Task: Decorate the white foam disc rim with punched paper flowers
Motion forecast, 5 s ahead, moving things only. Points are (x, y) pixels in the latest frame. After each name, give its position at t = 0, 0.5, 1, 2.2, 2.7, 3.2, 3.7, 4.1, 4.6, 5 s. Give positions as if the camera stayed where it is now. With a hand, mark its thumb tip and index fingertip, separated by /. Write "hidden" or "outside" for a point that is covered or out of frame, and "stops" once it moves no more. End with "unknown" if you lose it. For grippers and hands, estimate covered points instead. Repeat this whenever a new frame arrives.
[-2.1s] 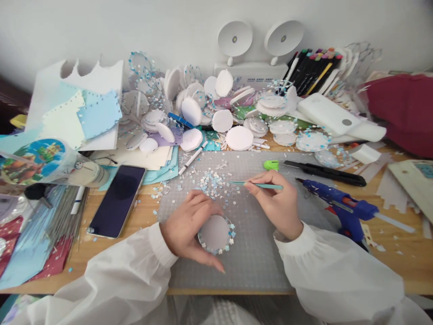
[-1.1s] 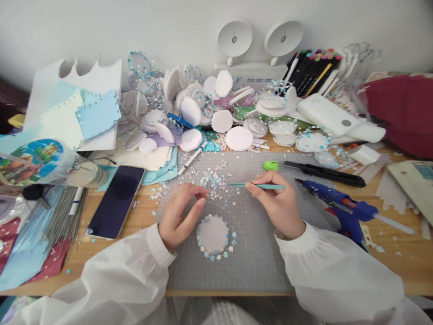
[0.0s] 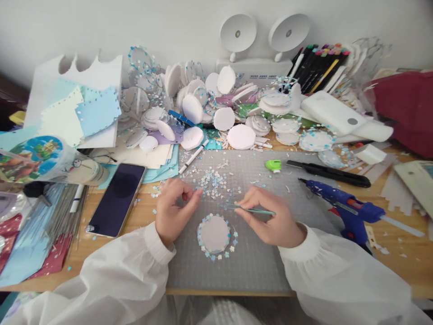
teal tweezers: (253, 210) (260, 208) (258, 209) (271, 203) (207, 214) (188, 229) (186, 233) stops
blue hot glue gun: (348, 204) (348, 204) (348, 204) (348, 204) (348, 204) (348, 204) (362, 207) (307, 193) (272, 196) (269, 196)
tiny blue paper flower: hidden hidden (219, 205) (227, 195) hidden hidden hidden hidden (216, 203) (216, 204)
left hand: (200, 190)/(192, 202) (204, 197)/(205, 197) (217, 212)/(217, 206) (211, 207)/(219, 208) (210, 217)/(208, 229) (202, 208)/(196, 224) (204, 213)/(197, 228) (209, 219)/(197, 233) (209, 222)/(190, 232) (209, 222)/(191, 231)
right hand: (241, 208)/(247, 211) (245, 208)/(252, 213) (248, 210)/(256, 212) (257, 203)/(267, 208) (211, 242)/(207, 256) unknown

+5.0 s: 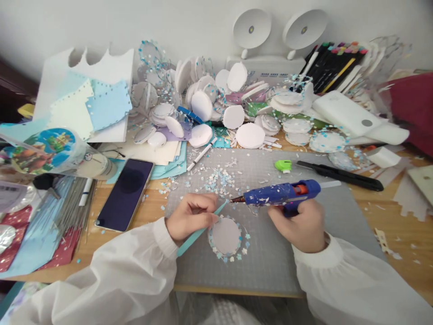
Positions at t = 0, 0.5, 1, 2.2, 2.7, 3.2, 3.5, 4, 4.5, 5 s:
teal tweezers: (200, 231) (199, 232) (200, 231) (166, 272) (157, 301) (179, 321) (196, 295) (223, 253) (271, 274) (341, 265)
blue hot glue gun: (281, 195) (279, 195) (280, 195) (343, 214) (343, 214) (343, 214) (336, 209) (357, 203) stops
left hand: (221, 220)/(202, 228) (221, 220)/(200, 227) (222, 220)/(201, 228) (194, 245)/(176, 262) (188, 271)/(167, 291) (209, 286)/(194, 313) (219, 257)/(211, 284) (233, 218)/(237, 244) (268, 233)/(276, 264) (278, 272)/(271, 235)
right hand: (275, 203)/(292, 223) (274, 203)/(290, 222) (273, 202)/(289, 222) outside unknown

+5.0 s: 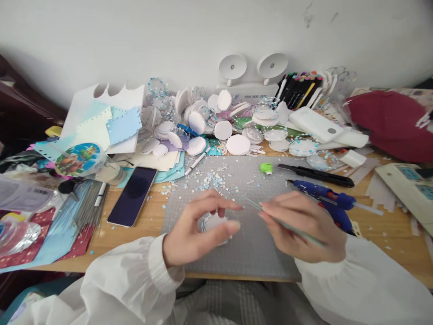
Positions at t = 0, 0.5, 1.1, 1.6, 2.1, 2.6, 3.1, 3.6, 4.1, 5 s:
teal tweezers: (283, 223) (258, 187) (252, 193) (250, 193) (249, 194) (246, 194) (255, 185) (259, 183) (262, 178) (256, 192)
tiny blue paper flower: hidden (232, 198) (227, 207) (227, 206) (227, 208) (227, 209) (225, 209) hidden hidden hidden
left hand: (242, 231)/(243, 212) (224, 239)/(225, 204) (222, 236)/(223, 200) (222, 235)/(224, 201) (222, 236)/(224, 201) (222, 236)/(223, 201) (222, 239)/(222, 203) (222, 242)/(218, 205) (220, 246)/(222, 206) (215, 263)/(221, 209)
right hand: (263, 211)/(258, 214) (256, 187)/(256, 186) (248, 194)/(248, 193) (247, 195)/(247, 194) (244, 195)/(246, 194) (245, 193)/(245, 194) (254, 184)/(253, 183) (252, 185)/(255, 182) (252, 178)/(257, 178) (241, 197)/(246, 192)

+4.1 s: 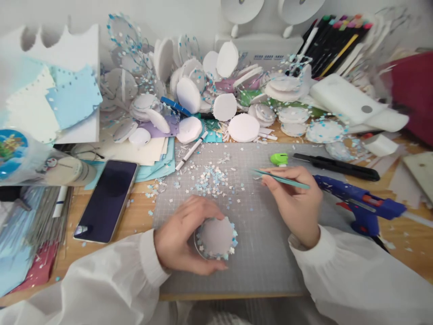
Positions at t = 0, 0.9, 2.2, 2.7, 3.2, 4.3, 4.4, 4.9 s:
teal tweezers: (281, 180) (288, 216) (257, 183) (245, 179) (255, 167) (243, 180) stops
white foam disc with flower rim: (216, 237) (217, 247) stops
left hand: (226, 274)/(227, 222) (224, 315)/(229, 231) (183, 190)/(175, 219) (186, 189)/(177, 216) (185, 192)/(187, 200) stops
right hand: (265, 177)/(273, 178) (260, 218)/(272, 216) (244, 185)/(248, 186) (234, 179)/(237, 181) (241, 169)/(246, 170) (232, 181)/(235, 183) stops

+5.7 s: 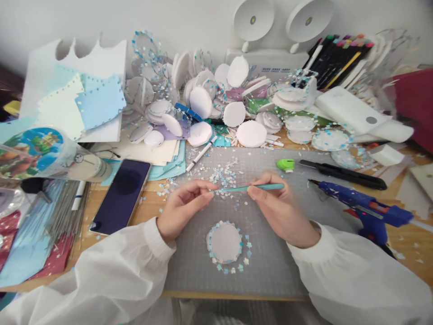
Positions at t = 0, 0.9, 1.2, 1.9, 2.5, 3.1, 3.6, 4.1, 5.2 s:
teal tweezers: (252, 188) (257, 194) (257, 195) (257, 222) (186, 229) (192, 235) (194, 235) (194, 238) (202, 238)
blue hot glue gun: (367, 207) (367, 207) (367, 207) (367, 207) (367, 207) (371, 210) (352, 210) (366, 212) (262, 182)
tiny pale paper flower: (216, 191) (219, 197) (220, 199) hidden hidden hidden hidden hidden (222, 201)
left hand: (213, 194)/(217, 189) (217, 200)/(218, 200) (218, 203)/(220, 203) (210, 201)/(222, 211) (203, 191)/(198, 212) (212, 202)/(203, 224) (214, 204)/(205, 225) (214, 206)/(205, 227) (222, 209)/(212, 230)
right hand: (250, 188)/(257, 190) (248, 195)/(255, 195) (249, 197)/(256, 196) (248, 210)/(249, 217) (284, 262)/(281, 263) (353, 215)/(363, 218) (322, 217)/(346, 234) (340, 222)/(369, 231) (266, 200)/(274, 205)

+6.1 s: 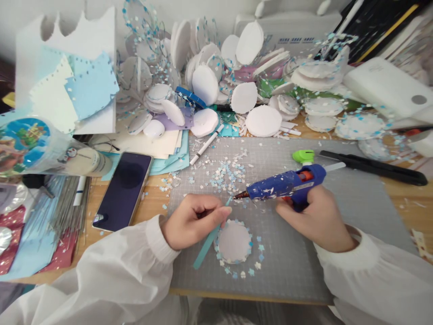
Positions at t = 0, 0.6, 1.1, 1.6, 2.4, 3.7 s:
teal tweezers: (210, 238) (209, 239) (210, 241) (209, 243) (331, 194) (282, 202)
blue hot glue gun: (284, 185) (321, 180) (412, 208) (407, 208) stops
tiny pale paper flower: (231, 199) (230, 197) hidden hidden (259, 186) (255, 231)
left hand: (233, 209)/(221, 231) (231, 208)/(219, 231) (233, 210)/(223, 231) (225, 207)/(224, 228) (234, 220)/(233, 220) (231, 223)/(217, 235)
right hand: (280, 198)/(290, 204) (296, 190)/(316, 208) (368, 205)/(392, 221) unknown

